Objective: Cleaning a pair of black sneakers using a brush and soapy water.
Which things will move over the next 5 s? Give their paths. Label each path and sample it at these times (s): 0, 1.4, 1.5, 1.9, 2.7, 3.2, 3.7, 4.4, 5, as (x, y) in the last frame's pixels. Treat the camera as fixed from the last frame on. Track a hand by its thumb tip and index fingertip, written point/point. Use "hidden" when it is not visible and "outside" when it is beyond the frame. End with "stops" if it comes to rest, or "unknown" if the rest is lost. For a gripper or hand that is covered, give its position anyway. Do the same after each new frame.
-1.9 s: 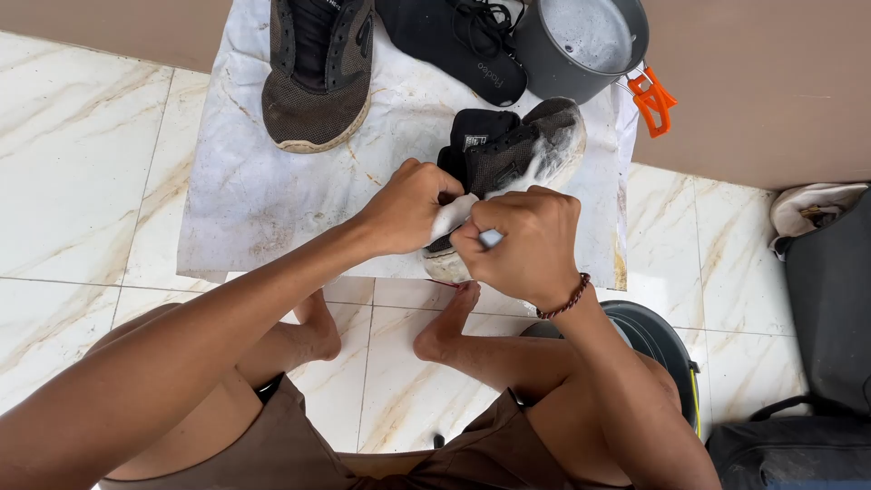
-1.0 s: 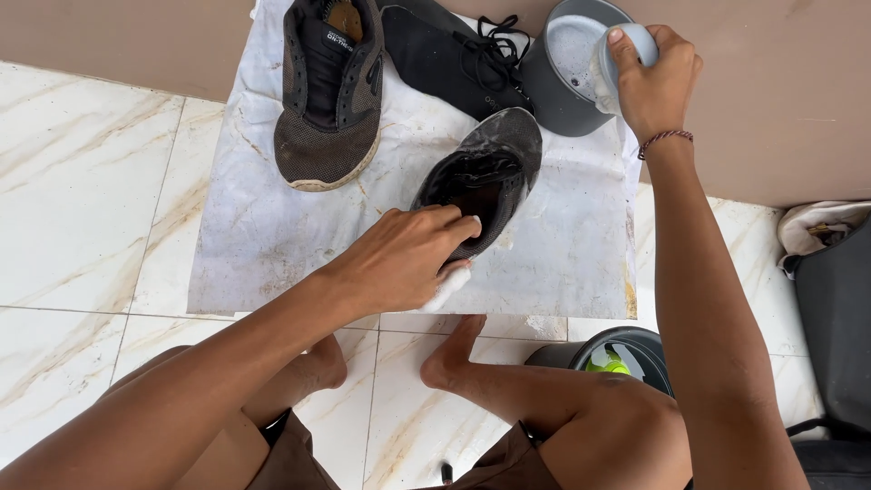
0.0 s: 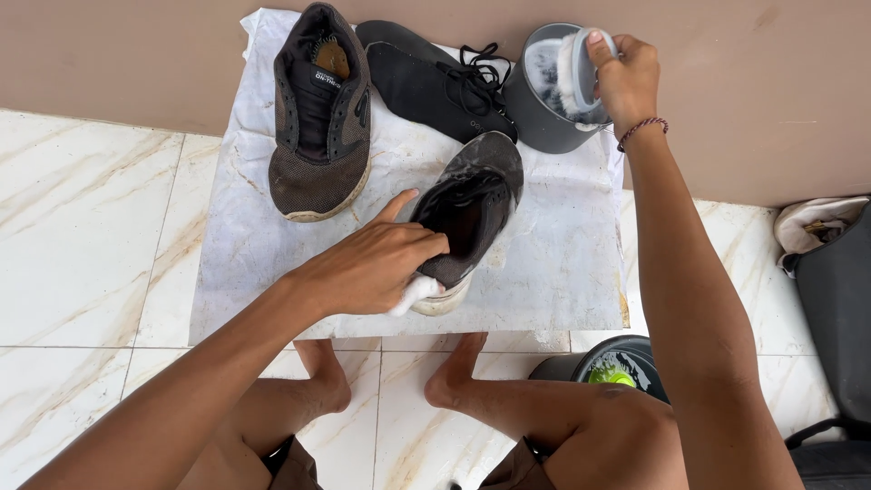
light blue scrub brush: (585, 73) (483, 305) (538, 276) (463, 311) (531, 288) (566, 255) (551, 285) (505, 305) (426, 336)
left hand: (394, 258)/(432, 267) (475, 255)/(480, 253) (482, 248)/(485, 247) (484, 249)/(486, 248) (500, 226)/(503, 225) (497, 224)/(500, 224) (499, 247)/(500, 245) (489, 237)/(489, 236) (473, 244)/(466, 245)
right hand: (591, 30)/(595, 59) (468, 301)/(490, 327) (535, 256)/(552, 289) (446, 326)/(460, 346) (514, 283)/(530, 310) (562, 237)/(578, 273) (538, 269)/(556, 304) (491, 314)/(510, 343) (402, 358)/(424, 379)

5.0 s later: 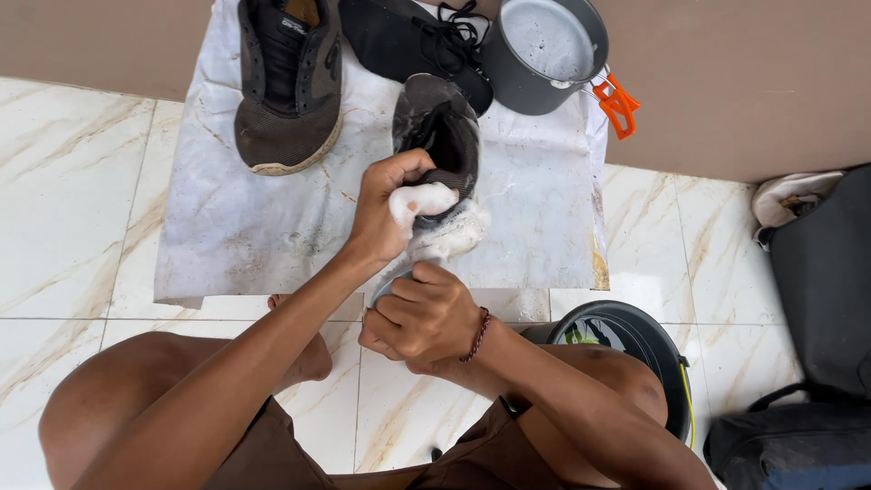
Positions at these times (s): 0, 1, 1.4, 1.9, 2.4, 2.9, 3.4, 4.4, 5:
black mesh sneaker: (441, 158) (434, 158) (434, 161) (433, 157) (434, 161) (437, 163) (439, 174) stops
light blue scrub brush: (397, 283) (499, 228) (476, 240) (428, 259) (460, 253) (456, 256) (472, 260) (491, 212) (487, 222)
left hand: (445, 195)/(439, 196) (432, 175)/(425, 179) (433, 183)/(424, 185) (426, 180)/(416, 186) (426, 180)/(413, 189) (433, 196)/(421, 200) (416, 196)/(406, 201) (412, 208)/(404, 209) (401, 202)/(397, 204)
right hand: (373, 304)/(395, 325) (494, 217)/(512, 256) (467, 229)/(487, 267) (413, 280)/(435, 310) (453, 236)/(477, 277) (448, 244)/(476, 280) (469, 242)/(495, 281) (495, 188)/(519, 221) (491, 195)/(516, 230)

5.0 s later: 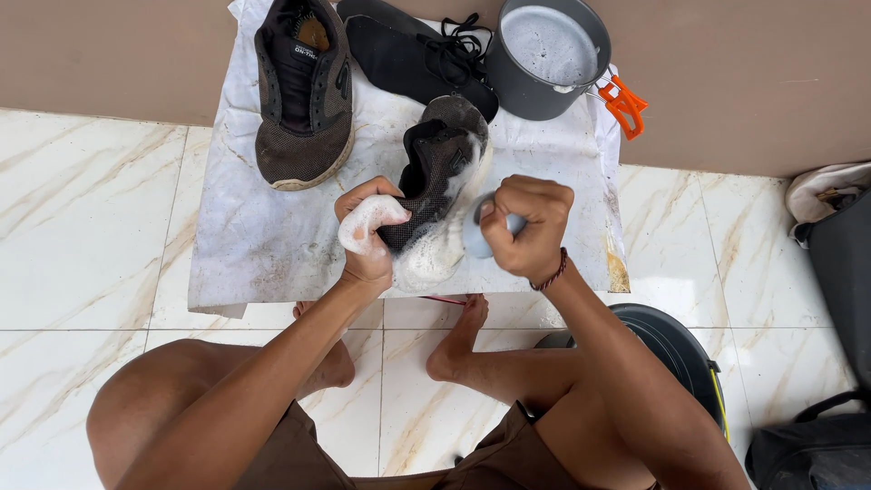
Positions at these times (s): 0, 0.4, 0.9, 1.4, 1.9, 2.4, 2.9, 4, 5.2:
light blue scrub brush: (487, 227) (487, 228) (462, 271) (434, 290) (421, 271) (426, 267) (421, 275) (439, 266) (444, 262)
left hand: (404, 212)/(401, 214) (413, 216)/(410, 219) (428, 230)/(420, 232) (415, 219)/(418, 230) (409, 206)/(423, 225) (416, 207)/(424, 229) (416, 212)/(424, 231) (403, 211)/(419, 234) (396, 207)/(406, 221)
right hand: (490, 202)/(516, 234) (488, 200)/(514, 235) (444, 261)/(478, 285) (423, 289)/(454, 315) (406, 266)/(435, 296) (421, 259)/(452, 289) (412, 266)/(441, 297) (432, 251)/(463, 282) (435, 247)/(461, 278)

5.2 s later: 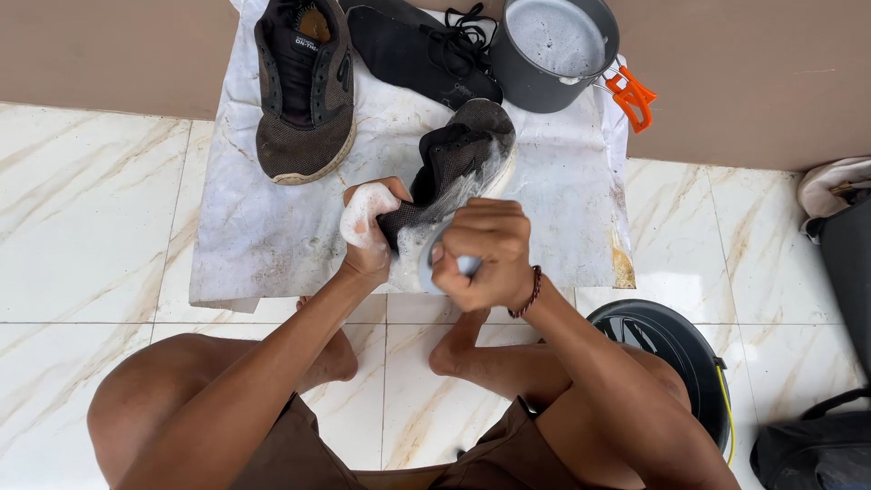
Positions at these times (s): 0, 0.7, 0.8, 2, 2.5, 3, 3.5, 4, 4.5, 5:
light blue scrub brush: (444, 259) (501, 205) (480, 231) (437, 277) (456, 262) (500, 194) (512, 188) (462, 258) (438, 299) (441, 280)
left hand: (396, 202)/(407, 216) (387, 197)/(400, 201) (393, 197)/(407, 201) (381, 196)/(392, 200) (391, 198)/(402, 203) (389, 193)/(398, 201) (394, 194)/(405, 204) (401, 206)/(409, 216) (408, 217)/(419, 222) (411, 210)/(426, 226)
right hand: (435, 243)/(462, 274) (498, 184)/(522, 218) (478, 205)/(505, 239) (426, 271)/(462, 298) (447, 252)/(470, 278) (502, 171)/(524, 205) (516, 164)/(538, 199) (453, 245)/(480, 272) (426, 301)/(461, 317) (439, 263)/(475, 297)

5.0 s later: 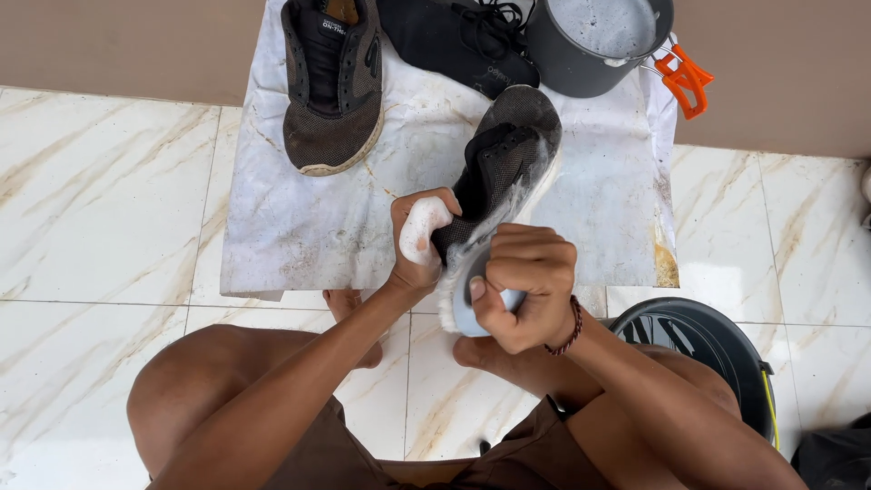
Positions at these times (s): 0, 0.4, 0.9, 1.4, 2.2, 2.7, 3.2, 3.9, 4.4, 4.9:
black mesh sneaker: (501, 181) (498, 200) (494, 205) (490, 205) (486, 192) (498, 179) (495, 183) (493, 186) stops
light blue scrub brush: (475, 289) (538, 185) (535, 180) (518, 177) (492, 183) (562, 153) (531, 176) (547, 150) (558, 145) (558, 149)
left hand: (444, 211)/(457, 226) (454, 219)/(465, 232) (456, 213)/(462, 230) (456, 210)/(455, 229) (469, 206)/(444, 227) (497, 216)/(471, 225) (485, 214)/(495, 181) (482, 211)/(502, 188) stops
right hand: (474, 271)/(511, 308) (555, 154)/(571, 195) (554, 146)/(564, 189) (508, 156)/(531, 174) (484, 158)/(504, 178) (561, 117)/(578, 145) (541, 148)/(547, 172) (546, 127)/(562, 145) (562, 118)/(574, 141) (552, 130)/(575, 147)

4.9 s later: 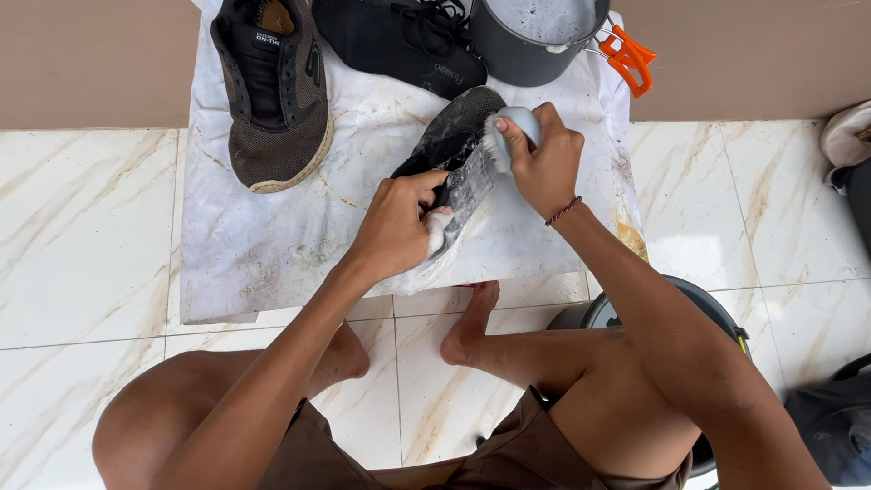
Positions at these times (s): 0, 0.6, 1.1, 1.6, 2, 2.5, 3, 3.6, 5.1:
light blue scrub brush: (510, 137) (510, 142) (499, 147) (484, 173) (471, 186) (464, 184) (460, 214) (460, 215) (471, 192)
left hand: (439, 211)/(454, 182) (441, 214)/(452, 187) (436, 207)/(447, 180) (439, 209)/(448, 178) (439, 211)/(448, 178) (448, 211)/(455, 200) (426, 208)/(456, 173) (439, 192)/(454, 183) (428, 192)/(443, 191)
right hand: (501, 118)/(527, 134) (504, 119)/(524, 139) (490, 126)/(514, 147) (476, 155)/(498, 178) (454, 169)/(492, 199) (462, 152)/(482, 197) (440, 203)/(482, 227) (443, 205)/(480, 227) (465, 164)/(492, 196)

